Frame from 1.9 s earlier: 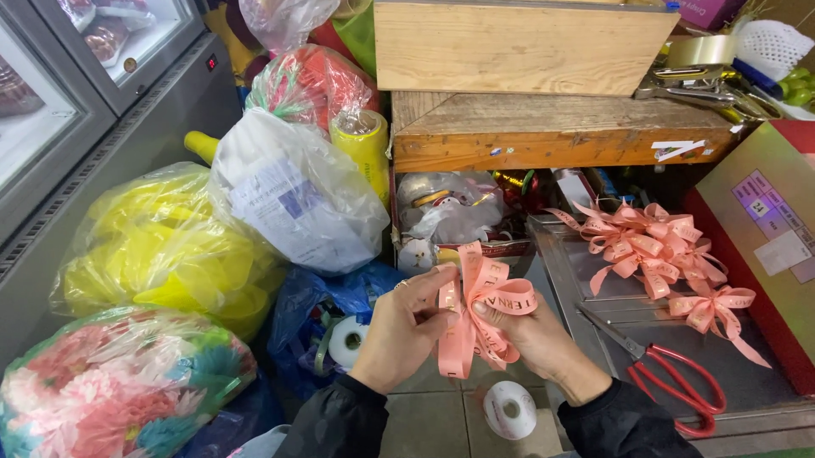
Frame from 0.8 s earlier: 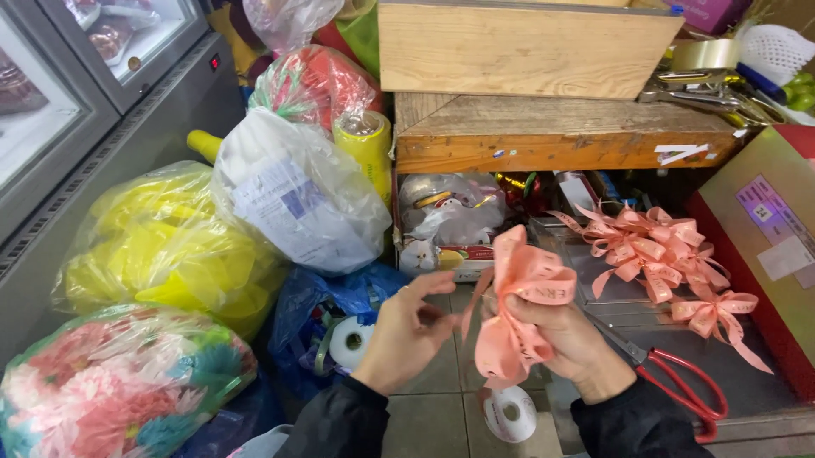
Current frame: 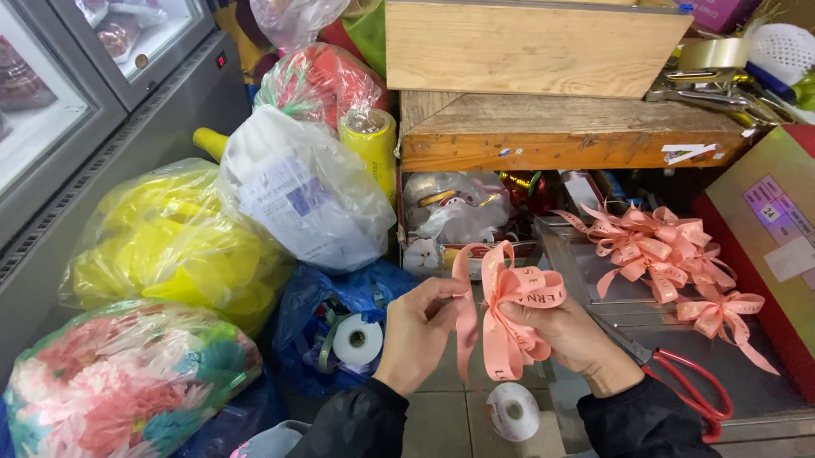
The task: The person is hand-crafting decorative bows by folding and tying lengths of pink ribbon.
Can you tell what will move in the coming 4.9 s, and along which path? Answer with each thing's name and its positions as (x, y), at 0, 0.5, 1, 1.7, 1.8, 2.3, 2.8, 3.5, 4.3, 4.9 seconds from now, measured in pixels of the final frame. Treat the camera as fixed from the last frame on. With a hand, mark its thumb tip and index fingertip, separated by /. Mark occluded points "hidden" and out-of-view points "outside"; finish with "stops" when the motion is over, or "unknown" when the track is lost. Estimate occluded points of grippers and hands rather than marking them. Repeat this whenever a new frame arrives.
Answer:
pink ribbon bow: (508, 309) (505, 309) (498, 306) (491, 312) (490, 313) (589, 251) (620, 246) (692, 236) (506, 390) (513, 303)
left hand: (452, 306)/(465, 291) (459, 317)/(468, 279) (460, 315)/(470, 273) (462, 323)/(493, 284) (460, 322)/(492, 284) (489, 329)/(491, 301) (496, 333)/(483, 286) (482, 361)/(485, 372) (504, 323)/(505, 379) (436, 279)/(447, 292)
right hand: (501, 304)/(495, 301) (493, 305)/(511, 320) (491, 302)/(495, 309) (476, 314)/(472, 310) (476, 313)/(469, 308) (580, 246)/(578, 237) (603, 244)/(602, 237) (690, 259)/(695, 269) (479, 418)/(477, 418) (501, 301)/(504, 302)

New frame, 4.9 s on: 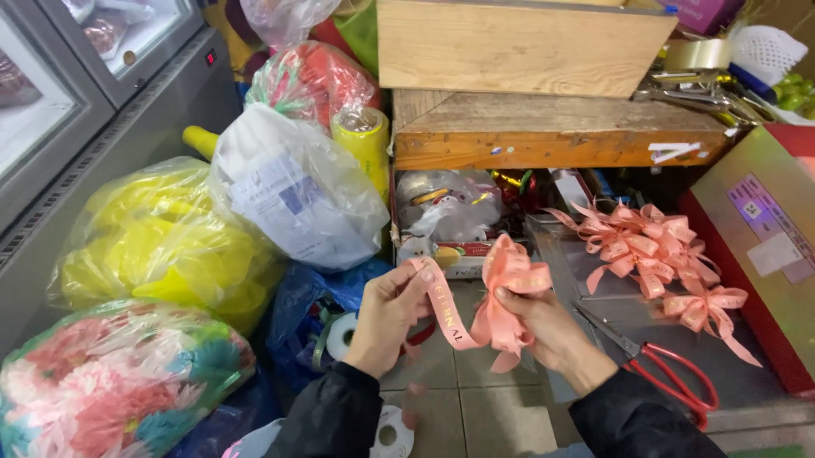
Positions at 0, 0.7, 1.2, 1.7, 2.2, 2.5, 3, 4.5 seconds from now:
pink ribbon bow: (506, 299) (497, 309) (501, 307) (502, 307) (503, 308) (495, 307) (489, 313) (406, 266)
left hand: (430, 276)/(441, 288) (459, 309)/(457, 274) (463, 316)/(467, 278) (462, 317)/(470, 280) (469, 319)/(474, 279) (456, 320)/(471, 277) (462, 326)/(491, 296) (398, 258)/(387, 262)
right hand: (494, 298)/(497, 299) (491, 304)/(485, 297) (495, 299)/(485, 281) (498, 299)/(487, 285) (496, 300)/(485, 288) (489, 304)/(481, 294) (474, 312)/(467, 303) (504, 227)/(498, 221)

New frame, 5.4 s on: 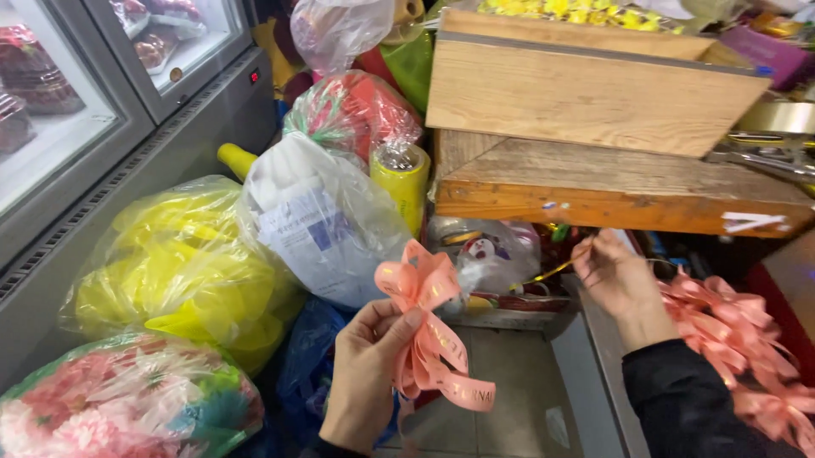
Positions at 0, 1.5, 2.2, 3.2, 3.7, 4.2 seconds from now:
pink ribbon bow: (425, 318) (415, 339) (424, 347) (466, 375) (446, 367) (486, 387)
gold twist tie: (551, 272) (493, 282) (488, 304) (510, 350) (519, 368) hidden
left hand: (417, 313)/(410, 316) (403, 331)/(408, 324) (417, 338)/(418, 333) (458, 362)/(462, 360) (445, 356)/(439, 361) (482, 385)/(479, 387)
right hand: (594, 243)/(608, 236) outside (611, 382)/(545, 416) (630, 406)/(627, 366) (556, 382)/(555, 390) (515, 388)/(512, 392)

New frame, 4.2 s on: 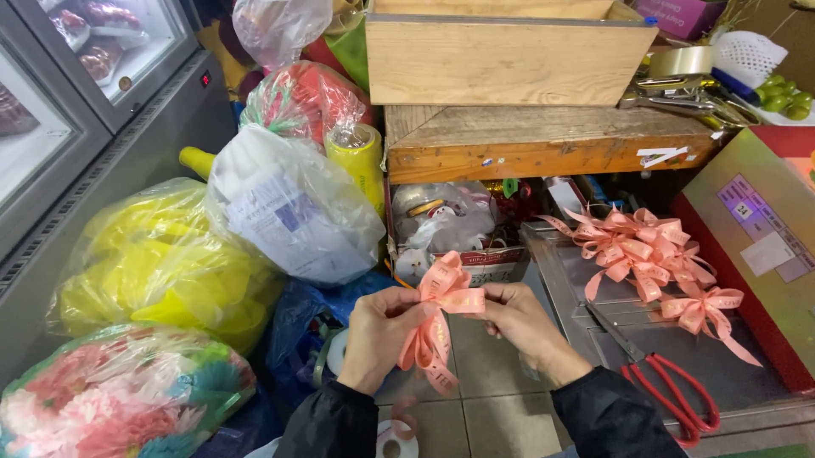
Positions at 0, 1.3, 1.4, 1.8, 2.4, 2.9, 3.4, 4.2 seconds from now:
pink ribbon bow: (437, 309) (451, 309) (449, 314) (449, 315) (441, 302) (445, 306) (458, 309) (472, 282)
gold twist tie: hidden hidden hidden hidden (464, 286) (461, 316) (461, 300) (474, 307)
left hand: (431, 305)/(430, 308) (432, 309)/(437, 306) (435, 307)/(428, 298) (438, 304)/(439, 302) (428, 290)/(433, 283) (435, 294)/(440, 292) (450, 299)/(456, 294) (470, 320)/(470, 325)
right hand: (463, 308)/(460, 312) (445, 317)/(434, 308) (453, 306)/(445, 299) (460, 303)/(454, 293) (457, 307)/(457, 286) (466, 314)/(450, 310) (480, 292)/(477, 298) (494, 286)/(497, 282)

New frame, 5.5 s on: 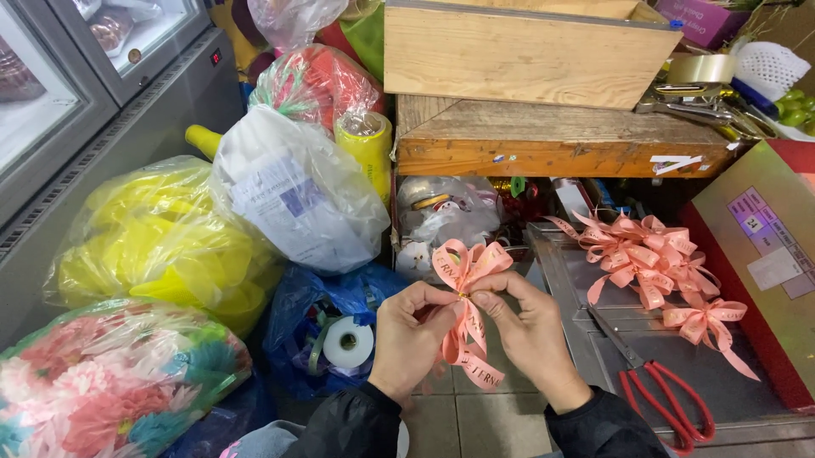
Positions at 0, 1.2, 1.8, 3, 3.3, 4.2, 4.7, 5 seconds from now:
pink ribbon bow: (467, 299) (467, 303) (457, 305) (450, 299) (450, 300) (447, 283) (466, 290) (474, 297)
gold twist tie: (462, 295) (466, 301) hidden (453, 304) (453, 304) (448, 281) (465, 292) (472, 302)
left hand: (460, 304)/(458, 308) (450, 313)/(459, 313) (441, 311)/(448, 306) (443, 303)/(443, 298) (441, 304)/(442, 298) (440, 294)/(450, 289) (458, 300)/(461, 300) (466, 306)/(455, 301)
right hand: (477, 294)/(471, 292) (471, 298)/(475, 310) (459, 305)/(454, 301) (601, 349)/(599, 339) (593, 356)/(591, 346) (458, 295)/(460, 266) (493, 270)/(474, 272) (496, 271)/(486, 269)

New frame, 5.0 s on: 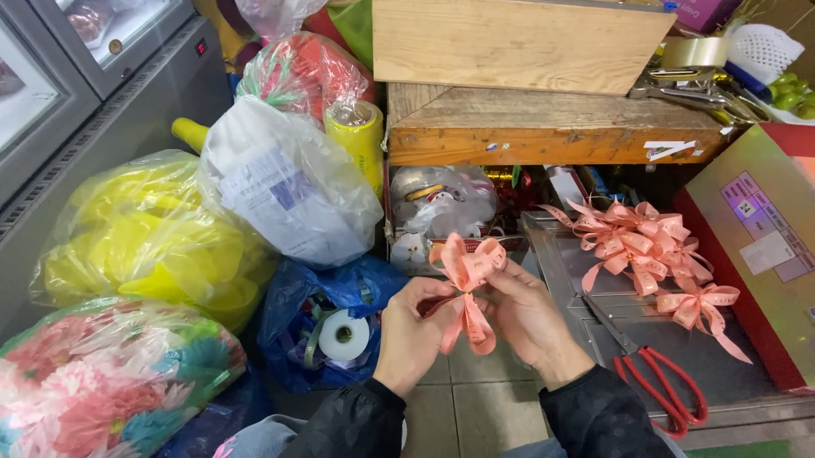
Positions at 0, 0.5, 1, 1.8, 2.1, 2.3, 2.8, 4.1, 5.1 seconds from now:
pink ribbon bow: (469, 290) (469, 299) (455, 289) (463, 290) (458, 292) (478, 311) (475, 304) (467, 304) (467, 293)
gold twist tie: (467, 295) (477, 301) (455, 280) (461, 285) (456, 285) (470, 279) (510, 261) (469, 296) (467, 296)
left hand: (461, 300)/(450, 295) (463, 289)/(457, 290) (466, 283)/(453, 292) (461, 290)/(456, 286) (476, 306)/(462, 286) (477, 326)/(479, 317) (464, 306)/(471, 311) (467, 292)/(456, 288) (465, 301)/(464, 301)
right hand: (491, 264)/(481, 262) (479, 279)/(480, 275) (484, 273)/(482, 277) (492, 257)/(481, 276) (487, 262)/(481, 283) (507, 252)/(497, 276) (491, 279)/(494, 292) (478, 283)/(472, 291) (482, 301)/(475, 286)

